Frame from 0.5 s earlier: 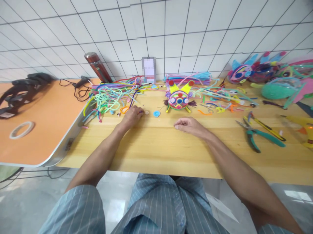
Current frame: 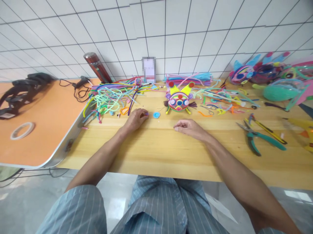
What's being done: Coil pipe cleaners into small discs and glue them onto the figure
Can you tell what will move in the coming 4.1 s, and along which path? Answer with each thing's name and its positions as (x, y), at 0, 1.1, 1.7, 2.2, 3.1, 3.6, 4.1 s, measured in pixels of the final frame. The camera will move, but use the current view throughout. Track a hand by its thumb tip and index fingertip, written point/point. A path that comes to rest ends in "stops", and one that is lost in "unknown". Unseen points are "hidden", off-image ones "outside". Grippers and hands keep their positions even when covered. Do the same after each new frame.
blue coiled pipe cleaner disc: (156, 115) (157, 111) (151, 112) (151, 109) (151, 103) (150, 98) (150, 98)
small pale pink coiled disc: (146, 114) hidden hidden hidden hidden (148, 103) (148, 103)
left hand: (148, 116)/(148, 114) (153, 115)/(158, 112) (148, 112)/(151, 112) (147, 110)/(148, 111) (148, 105)/(150, 106) (165, 115)/(169, 115) (199, 143)/(190, 148)

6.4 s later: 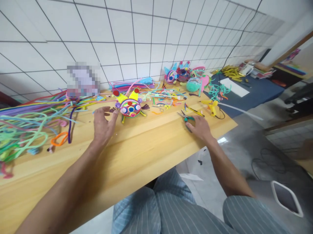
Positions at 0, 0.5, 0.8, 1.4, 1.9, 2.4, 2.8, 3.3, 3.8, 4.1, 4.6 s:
yellow hot glue gun: (212, 107) (212, 105) (198, 99) (197, 98) (198, 98) (202, 98) (200, 99) (199, 98) (201, 99) (206, 103) (200, 101)
left hand: (116, 111)/(111, 108) (108, 118)/(106, 117) (107, 118)/(107, 118) (108, 118)/(109, 119) (108, 118)/(109, 119) stops
right hand: (186, 123)/(189, 117) (210, 111)/(214, 108) (198, 105)/(198, 102) (198, 106)/(198, 102) (200, 106)/(200, 102) (202, 106)/(202, 105) (201, 107)/(201, 106) (194, 109)/(193, 106) (202, 108)/(203, 106) (206, 110)/(206, 110) (187, 110)/(187, 107)

